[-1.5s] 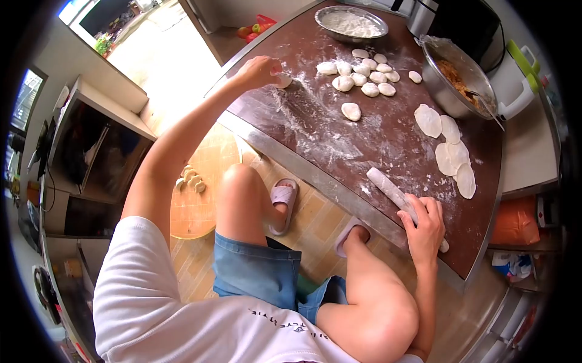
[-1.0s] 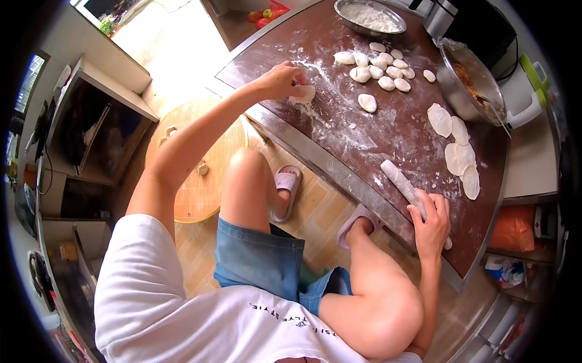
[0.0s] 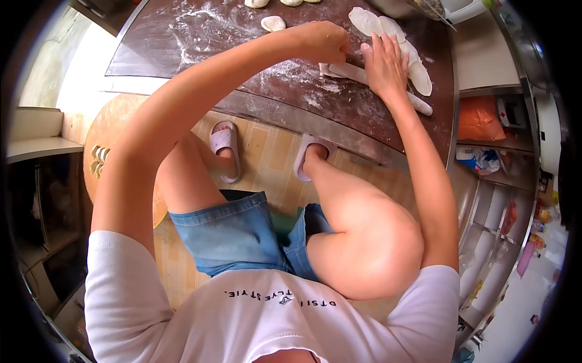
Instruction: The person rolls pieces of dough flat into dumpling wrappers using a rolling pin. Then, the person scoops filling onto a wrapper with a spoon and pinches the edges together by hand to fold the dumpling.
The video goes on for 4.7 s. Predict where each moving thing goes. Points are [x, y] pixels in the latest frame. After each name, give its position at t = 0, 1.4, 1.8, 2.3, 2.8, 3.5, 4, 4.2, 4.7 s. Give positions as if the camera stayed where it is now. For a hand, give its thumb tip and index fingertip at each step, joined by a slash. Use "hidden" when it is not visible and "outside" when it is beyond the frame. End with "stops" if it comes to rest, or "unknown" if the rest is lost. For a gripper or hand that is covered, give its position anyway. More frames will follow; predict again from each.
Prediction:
wooden rolling pin: [377, 83] [375, 107] [374, 105] [372, 105] [374, 108] [376, 98] [374, 109] [375, 81] [374, 109]
piece of dumpling dough: [331, 69] [338, 75] [335, 71] [330, 69] [240, 51] [327, 71] [329, 75] [330, 66] [333, 73]
left hand: [340, 60]/[338, 53] [341, 67]/[340, 61] [338, 65]/[337, 63] [336, 62]/[336, 62] [226, 40]/[222, 37] [338, 66]/[335, 59] [339, 64]/[336, 60] [340, 62]/[338, 56] [338, 66]/[343, 59]
right hand: [364, 46]/[377, 33] [359, 92]/[370, 71] [357, 87]/[369, 69] [355, 91]/[365, 71] [364, 95]/[371, 76] [359, 78]/[371, 61] [355, 97]/[368, 78] [359, 44]/[371, 36] [355, 99]/[367, 78]

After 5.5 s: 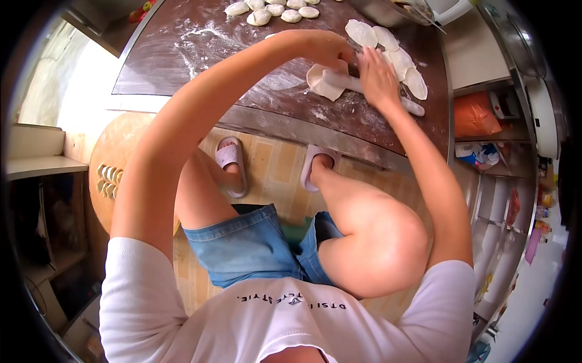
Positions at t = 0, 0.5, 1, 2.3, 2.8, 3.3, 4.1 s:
wooden rolling pin: [375, 90] [372, 115] [372, 112] [371, 111] [372, 104] [371, 91] [369, 113]
right hand: [359, 58]/[368, 47] [356, 105]/[366, 84] [356, 97]/[365, 79] [355, 94]/[366, 76] [355, 83]/[367, 68] [357, 60]/[372, 49] [353, 99]/[366, 80]

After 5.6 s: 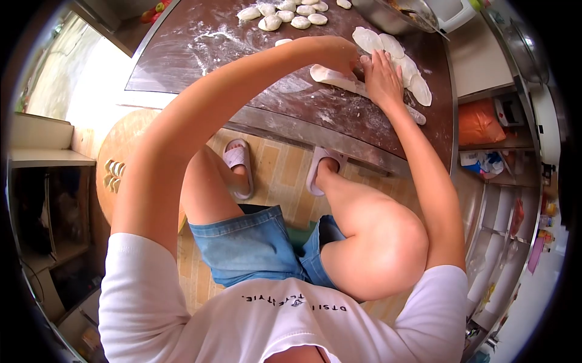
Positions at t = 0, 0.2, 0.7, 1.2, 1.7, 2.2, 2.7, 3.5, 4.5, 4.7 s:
wooden rolling pin: [376, 93] [373, 118] [375, 124] [376, 125] [371, 124] [370, 123] [371, 123] [371, 124] [378, 98] [380, 123]
piece of dumpling dough: [331, 74] [333, 83] [327, 84] [349, 33] stops
piece of dumpling dough: [317, 19] [317, 19] [317, 19] [319, 18] [239, 26] [234, 71] [238, 64] [230, 67] [340, 90] [343, 100]
left hand: [344, 79]/[346, 72] [342, 80]/[345, 73] [334, 74]/[332, 68] [318, 13]/[320, 9] [239, 22]/[234, 21] [229, 72]/[232, 51] [239, 65]/[239, 57] [227, 68]/[229, 54] [347, 83]/[346, 76] [345, 91]/[341, 86]
right hand: [364, 59]/[377, 50] [357, 107]/[370, 87] [354, 130]/[375, 97] [366, 134]/[372, 115] [363, 133]/[369, 114] [364, 131]/[368, 112] [364, 132]/[368, 113] [366, 133]/[364, 112] [365, 62]/[376, 49] [366, 101]/[378, 82]

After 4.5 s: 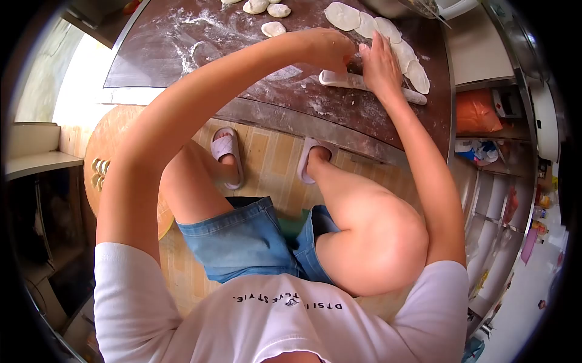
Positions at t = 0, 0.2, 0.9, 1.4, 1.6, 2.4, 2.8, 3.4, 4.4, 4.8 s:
wooden rolling pin: [374, 85] [376, 111] [375, 85] [375, 105] [374, 98] [373, 110] [372, 113] [373, 117] [373, 87] [373, 89]
piece of dumpling dough: [333, 76] [335, 88] [331, 77] [335, 82] [333, 77] [323, 83] [321, 82] [182, 53] [331, 80] [326, 73]
left hand: [341, 69]/[339, 61] [338, 77]/[335, 72] [344, 70]/[339, 60] [343, 73]/[344, 68] [340, 70]/[341, 64] [335, 73]/[335, 68] [327, 72]/[329, 65] [176, 59]/[176, 58] [341, 72]/[338, 68] [339, 70]/[337, 63]
right hand: [360, 46]/[372, 33] [361, 88]/[374, 68] [355, 46]/[368, 33] [361, 85]/[373, 67] [361, 70]/[371, 53] [360, 99]/[369, 78] [360, 109]/[371, 83] [361, 112]/[372, 86] [361, 57]/[369, 43] [361, 62]/[371, 49]

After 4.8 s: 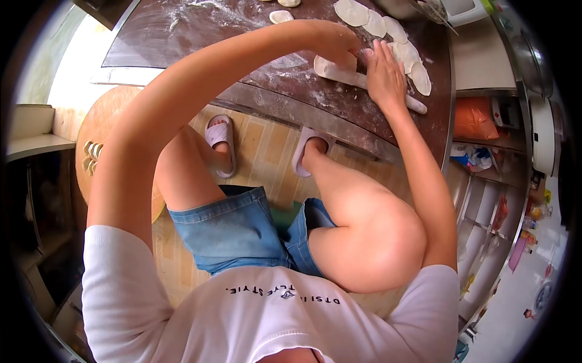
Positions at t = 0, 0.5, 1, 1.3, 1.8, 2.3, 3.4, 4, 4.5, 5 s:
wooden rolling pin: [376, 85] [377, 87] [374, 107] [377, 83] [378, 92] [375, 109] [377, 120] [377, 117] [374, 116] [375, 108]
piece of dumpling dough: [333, 65] [332, 64] [333, 72] [333, 61] [336, 67] [336, 69] [350, 75] [379, 30] stops
piece of dumpling dough: [281, 16] [281, 16] [281, 16] [281, 16] [281, 16] [281, 16] [281, 16] [278, 24] [188, 6] [300, 61]
left hand: [345, 63]/[343, 57] [345, 66]/[344, 61] [346, 71]/[350, 66] [349, 68]/[354, 63] [348, 70]/[350, 62] [351, 65]/[349, 61] [364, 64]/[364, 61] [272, 19]/[276, 13] [199, 22]/outside [301, 59]/[299, 45]
right hand: [367, 58]/[378, 46] [366, 57]/[378, 47] [363, 95]/[375, 78] [372, 47]/[383, 38] [368, 66]/[379, 54] [365, 99]/[377, 81] [373, 130]/[381, 113] [372, 127]/[376, 106] [371, 126]/[374, 105] [360, 115]/[358, 95]

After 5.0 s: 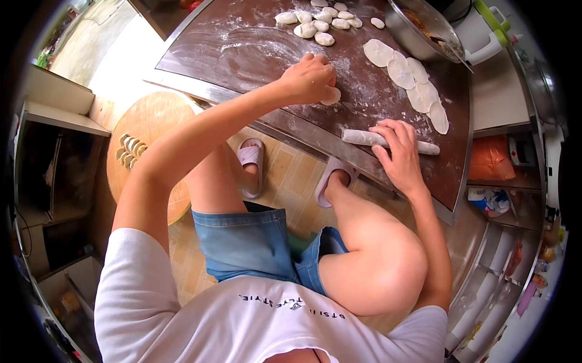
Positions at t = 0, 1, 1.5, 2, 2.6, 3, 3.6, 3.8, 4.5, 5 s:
wooden rolling pin: [391, 142] [389, 135] [386, 143] [389, 139] [390, 141] [394, 123] [387, 142] [391, 117] [387, 138] [386, 144]
piece of dumpling dough: [330, 95] [354, 107] [356, 90] [275, 48] [336, 92] [357, 110] [361, 113] [355, 101] [351, 108] [304, 58]
left hand: [331, 94]/[331, 81] [360, 103]/[360, 97] [359, 80]/[360, 76] [270, 53]/[275, 51] [333, 83]/[333, 80] [364, 105]/[363, 101] [358, 107]/[359, 103] [360, 95]/[364, 92] [358, 100]/[358, 97] [300, 49]/[294, 45]
right hand: [378, 147]/[377, 129] [375, 117]/[387, 101] [375, 142]/[388, 119] [373, 132]/[386, 111] [372, 136]/[385, 115] [382, 99]/[393, 88] [376, 131]/[389, 115] [382, 88]/[395, 80] [374, 125]/[387, 109] [376, 137]/[387, 119]

